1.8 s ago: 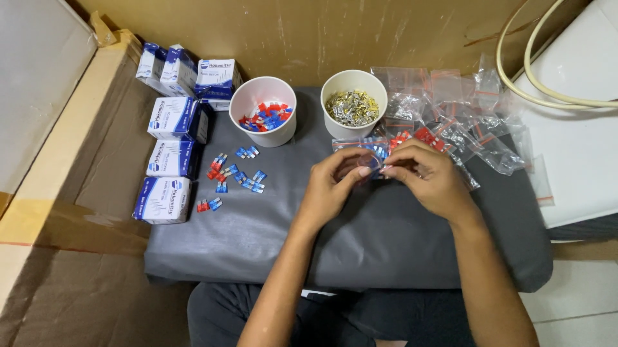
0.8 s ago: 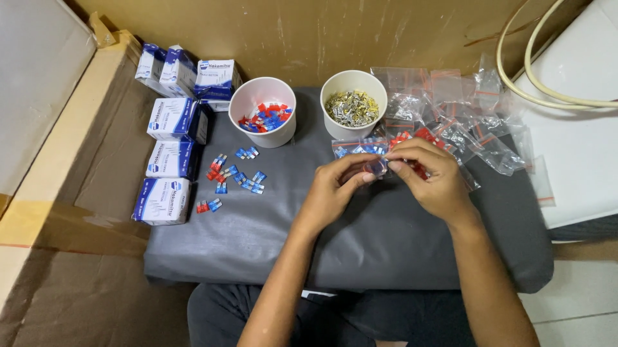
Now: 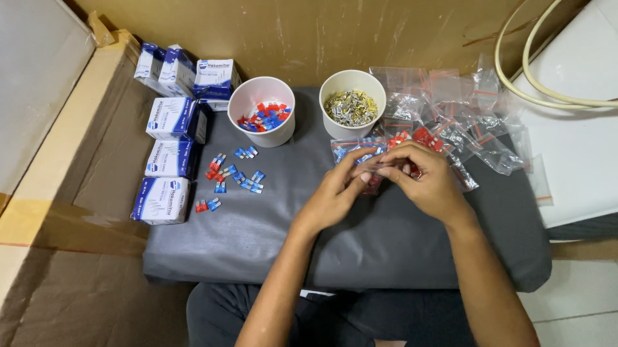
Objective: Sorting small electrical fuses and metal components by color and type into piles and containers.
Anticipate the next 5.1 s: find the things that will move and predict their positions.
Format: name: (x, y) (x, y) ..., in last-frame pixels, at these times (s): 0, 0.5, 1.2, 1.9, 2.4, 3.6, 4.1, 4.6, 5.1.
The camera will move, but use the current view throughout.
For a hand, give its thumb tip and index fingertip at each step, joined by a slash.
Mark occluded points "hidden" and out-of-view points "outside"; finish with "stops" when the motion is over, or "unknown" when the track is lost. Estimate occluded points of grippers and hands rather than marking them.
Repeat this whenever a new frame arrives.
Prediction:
small zip bag of red fuses: (372, 178) (364, 173) (371, 164) (372, 163) (374, 165) (372, 176) stops
left hand: (367, 179)/(377, 150) (374, 189)/(370, 165) (373, 183)/(367, 165) (373, 174)/(367, 150) (373, 173)/(368, 155) (365, 167)/(368, 161) (368, 169)/(368, 161) (367, 168)/(367, 163) (368, 171)/(370, 167)
right hand: (381, 172)/(384, 163) (380, 175)/(384, 160) (390, 157)/(391, 157) (388, 160)/(387, 160) (389, 160)/(387, 160) (384, 167)/(383, 166) stops

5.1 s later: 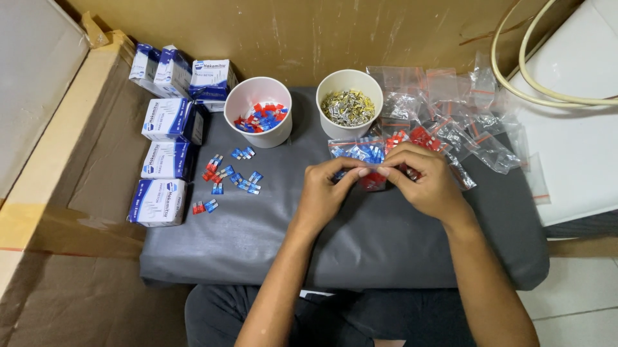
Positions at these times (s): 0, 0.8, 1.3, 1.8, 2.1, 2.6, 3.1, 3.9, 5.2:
small zip bag of red fuses: (372, 178) (375, 182) (373, 183) (374, 188) (373, 180) (374, 172) (369, 163) (370, 154) (363, 160)
left hand: (366, 172)/(367, 168) (369, 175)/(371, 172) (368, 178)/(369, 176) (367, 177)/(371, 176) (365, 174)/(368, 174) (380, 191)/(377, 157) (367, 183)/(365, 149) (363, 167)/(355, 154) (359, 173)/(356, 157)
right hand: (383, 169)/(382, 170) (380, 172)/(380, 172) (379, 174)/(378, 176) (379, 174)/(377, 173) (379, 172)/(379, 171) (386, 160)/(388, 159) (374, 173)/(378, 165) (375, 177)/(403, 116) (370, 176)/(364, 159)

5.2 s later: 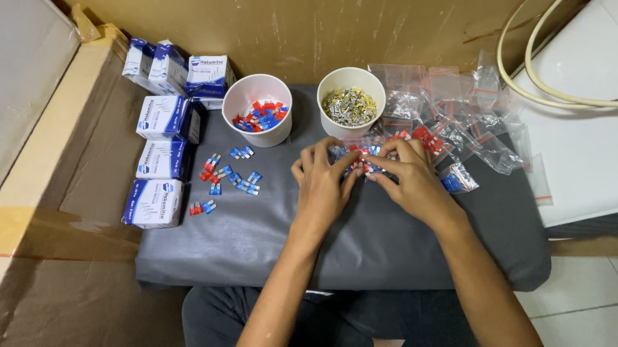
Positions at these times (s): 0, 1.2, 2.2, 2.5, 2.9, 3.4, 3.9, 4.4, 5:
blue blade fuse: (254, 177) (254, 177) hidden hidden (256, 190) (258, 193) (286, 198) (355, 204) (389, 205)
blue blade fuse: (252, 190) (252, 190) (252, 190) (252, 190) (250, 195) (261, 193) (286, 197) (350, 202) (381, 205)
left hand: (360, 173)/(358, 157) (363, 169)/(350, 147) (224, 198)/(232, 184) (230, 203)/(230, 185) (237, 202)/(232, 190) (246, 203)/(245, 194) (275, 207)/(273, 199) (344, 210)/(342, 203) (374, 213)/(372, 204)
right hand: (372, 176)/(366, 159) (370, 166)/(368, 148) (255, 195)/(239, 189) (253, 187)/(242, 180) (264, 193)/(263, 187) (269, 196)/(268, 192) (297, 202)/(296, 197) (366, 209)/(365, 204) (397, 212)/(394, 201)

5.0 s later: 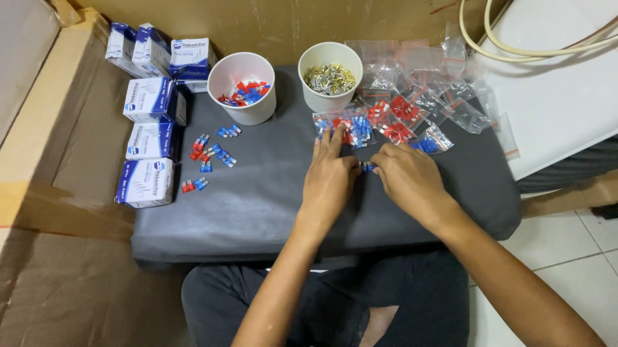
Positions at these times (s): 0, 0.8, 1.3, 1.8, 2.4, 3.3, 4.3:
blue blade fuse: (372, 167) (348, 165) stops
blue blade fuse: (364, 168) (334, 168) stops
blue blade fuse: (229, 161) (224, 159) (220, 157) hidden hidden (246, 166) (292, 170)
blue blade fuse: (222, 154) hidden hidden hidden (226, 170) (237, 171) (285, 171)
left hand: (358, 174)/(356, 165) (218, 168)/(218, 153) (208, 168)/(207, 154) (212, 169)/(203, 156) (219, 179)/(213, 170) (238, 176)/(224, 168) (278, 177)/(280, 172)
right hand: (379, 172)/(376, 162) (245, 168)/(238, 152) (222, 161)/(224, 150) (236, 167)/(227, 160) (244, 163)/(237, 168) (250, 168)/(249, 160) (298, 172)/(296, 167)

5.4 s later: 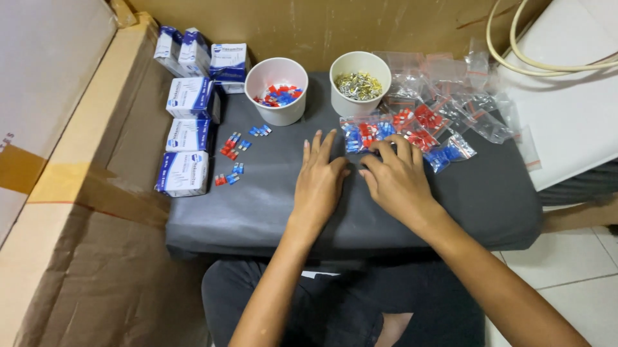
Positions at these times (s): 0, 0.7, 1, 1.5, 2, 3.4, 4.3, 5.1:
blue blade fuse: (238, 168) (238, 168) (232, 171) (254, 174) (257, 173) (385, 173) (360, 168) (360, 168)
blue blade fuse: (233, 177) (232, 179) (232, 179) (231, 180) (235, 183) (378, 176) (353, 173) (353, 173)
blue blade fuse: (265, 130) (265, 130) (265, 130) (265, 130) (265, 130) (265, 130) (254, 129) (259, 153)
left hand: (348, 175)/(347, 163) (223, 186)/(222, 173) (219, 185)/(213, 173) (233, 184)/(216, 178) (228, 190)/(226, 184) (373, 186)/(375, 172) (259, 166)/(251, 149) (242, 166)/(239, 158)
right hand: (364, 173)/(365, 162) (248, 179)/(244, 171) (231, 179)/(225, 167) (249, 175)/(243, 169) (258, 176)/(255, 170) (390, 182)/(384, 167) (268, 144)/(247, 134) (260, 152)/(254, 149)

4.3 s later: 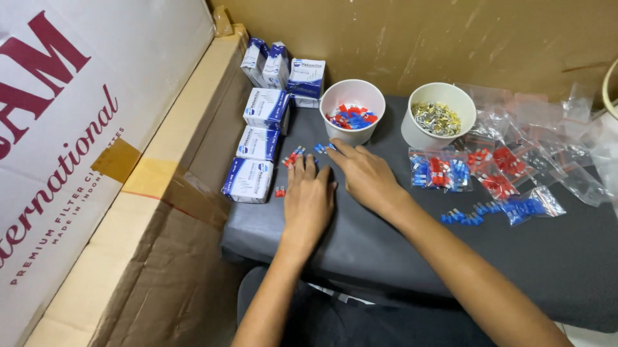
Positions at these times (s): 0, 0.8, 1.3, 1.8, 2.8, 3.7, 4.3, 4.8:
blue blade fuse: (330, 147) (330, 171) (334, 179) (349, 192) (448, 219) (463, 222) stops
blue blade fuse: hidden hidden (325, 180) (343, 192) hidden (452, 221) stops
blue blade fuse: (320, 147) (320, 147) (320, 147) (320, 147) (320, 147) (310, 146) (313, 164) (324, 165)
blue blade fuse: (298, 151) (298, 151) (298, 151) (298, 151) (298, 151) hidden hidden (311, 164)
left hand: (333, 187)/(328, 168) (318, 184)/(317, 176) (319, 186)/(320, 180) (342, 200)/(341, 193) (439, 222)/(436, 210) (300, 174)/(303, 156) (295, 173)/(302, 153) (303, 176)/(300, 160)
right hand: (348, 166)/(328, 153) (337, 173)/(330, 168) (341, 181)/(336, 175) (357, 196)/(356, 199) (453, 216)/(452, 204) (334, 165)/(311, 152) (321, 166)/(316, 162) (327, 177)/(326, 165)

